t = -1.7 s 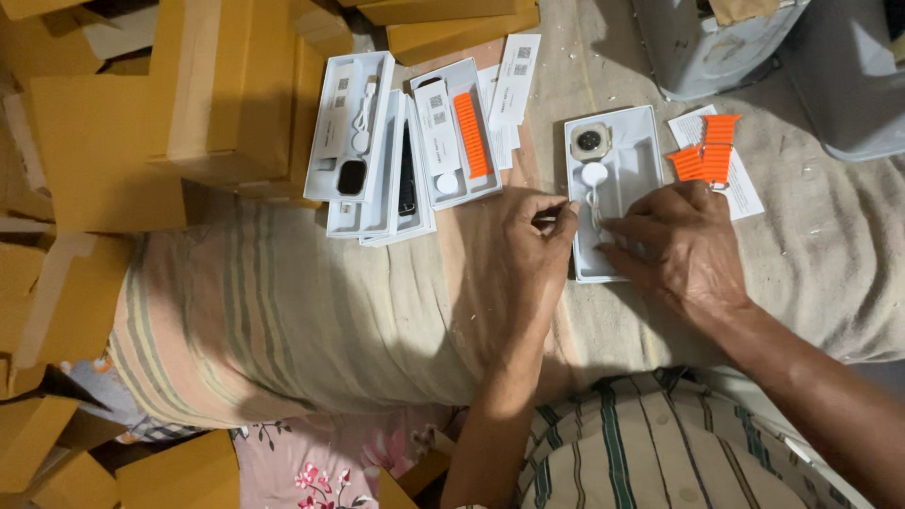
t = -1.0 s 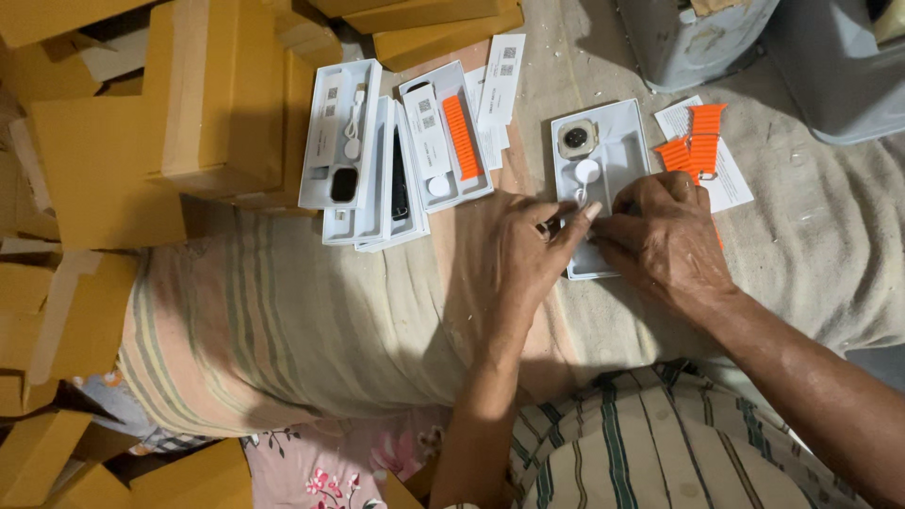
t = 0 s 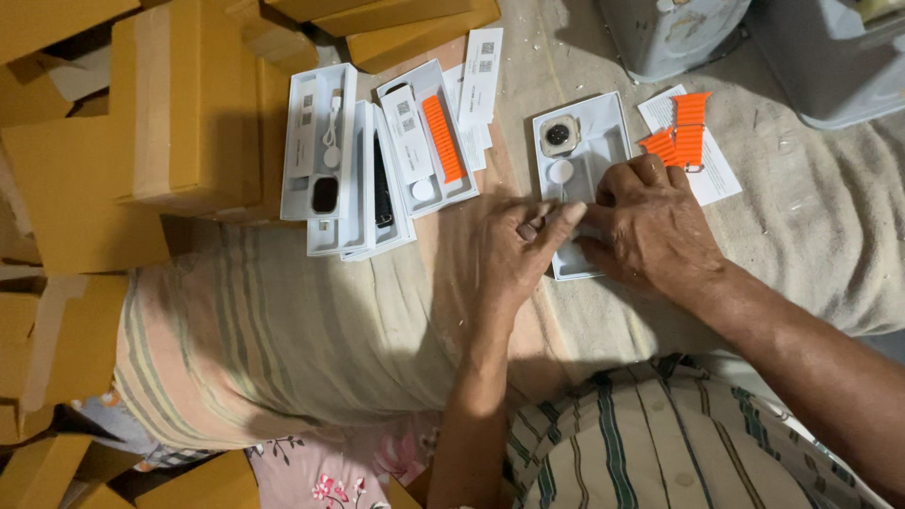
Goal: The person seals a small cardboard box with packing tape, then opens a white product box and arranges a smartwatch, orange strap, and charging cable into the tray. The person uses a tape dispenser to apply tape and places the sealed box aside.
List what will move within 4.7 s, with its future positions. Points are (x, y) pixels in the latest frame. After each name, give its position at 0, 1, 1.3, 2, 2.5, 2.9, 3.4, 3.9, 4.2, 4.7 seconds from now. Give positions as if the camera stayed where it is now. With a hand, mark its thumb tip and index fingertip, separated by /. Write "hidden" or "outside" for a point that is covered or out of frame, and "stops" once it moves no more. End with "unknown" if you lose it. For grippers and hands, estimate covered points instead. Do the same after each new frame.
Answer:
left hand: (568, 214)/(558, 225) (533, 228)/(544, 192) (542, 233)/(550, 201) (545, 256)/(544, 224) (547, 247)/(553, 213) (555, 260)/(551, 216) (596, 271)/(584, 236) (588, 245)/(573, 243) (564, 222)/(562, 193) (568, 217)/(561, 191)
right hand: (587, 254)/(586, 219) (583, 248)/(574, 212) (586, 250)/(584, 211) (598, 206)/(604, 195) (600, 205)/(607, 194) (599, 198)/(613, 192) (595, 198)/(605, 190) (584, 210)/(592, 197) (583, 210)/(595, 198) (613, 244)/(589, 202)

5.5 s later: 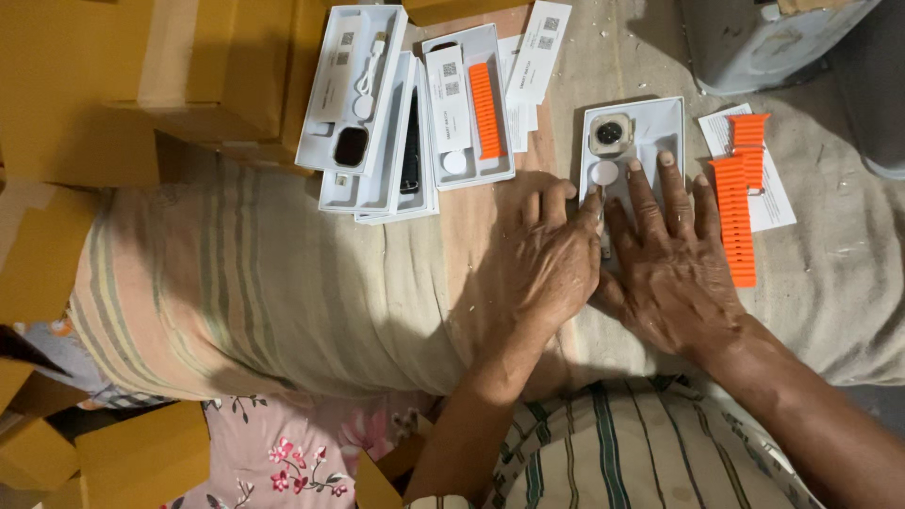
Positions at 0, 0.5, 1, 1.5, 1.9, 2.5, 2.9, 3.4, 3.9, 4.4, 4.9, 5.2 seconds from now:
white product box tray: (632, 191) (632, 191) (632, 191) (632, 191) (632, 191) (632, 191) (632, 191) (632, 191) (646, 208) (646, 211) (652, 217) (664, 226)
white charging cable: (602, 187) (607, 195) (603, 187) (604, 188) (606, 191) (619, 222) stops
left hand: (593, 234)/(594, 193) (596, 233)/(597, 190) (592, 242)/(587, 188) (592, 244)/(590, 190) (589, 244)/(591, 190) (609, 286)/(590, 227) (605, 283)/(592, 238) (633, 287)/(609, 238) (648, 293)/(616, 233) (613, 239)/(593, 241) (640, 238)/(607, 246) (636, 262)/(625, 268)
right hand: (593, 276)/(611, 195) (596, 329)/(619, 258) (585, 298)/(620, 183) (578, 308)/(607, 180) (594, 299)/(612, 204) (620, 280)/(621, 212) (620, 276)/(618, 237) (651, 335)/(667, 310) (690, 354)/(692, 334) (705, 309)/(727, 267) (698, 307)/(708, 263) (697, 312)/(702, 264)

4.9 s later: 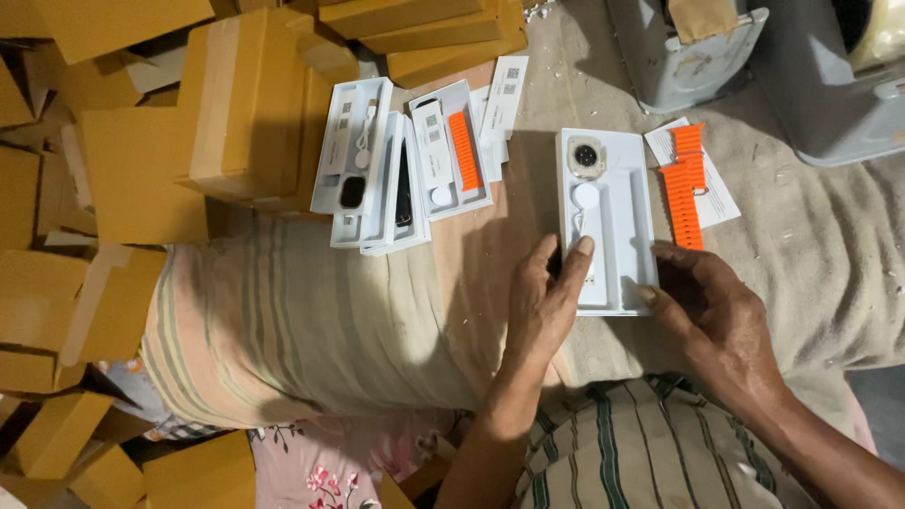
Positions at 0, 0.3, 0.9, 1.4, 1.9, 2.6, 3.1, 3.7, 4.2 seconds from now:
long orange watch strap: (683, 211) (683, 211) (683, 211) (689, 216) (649, 285) (622, 279) (651, 269) (688, 262) (675, 230)
short orange strap with buckle: (690, 156) (690, 156) (690, 156) (690, 156) (690, 156) (690, 151) (660, 261) (686, 254) (671, 221)
left hand: (590, 240)/(573, 253) (579, 260)/(583, 268) (569, 237)/(577, 247) (575, 261)/(551, 240) (646, 287)/(645, 285) (616, 284)/(616, 275) (638, 273)/(647, 263) (671, 267)/(682, 250) (644, 274)/(649, 245)
right hand: (650, 297)/(659, 257) (650, 301)/(653, 259) (745, 291)/(743, 274) (691, 264)/(724, 249) (696, 320)/(699, 316) (695, 159)/(719, 141) (681, 269)/(687, 263) (706, 257)/(709, 252) (711, 229)/(698, 214)

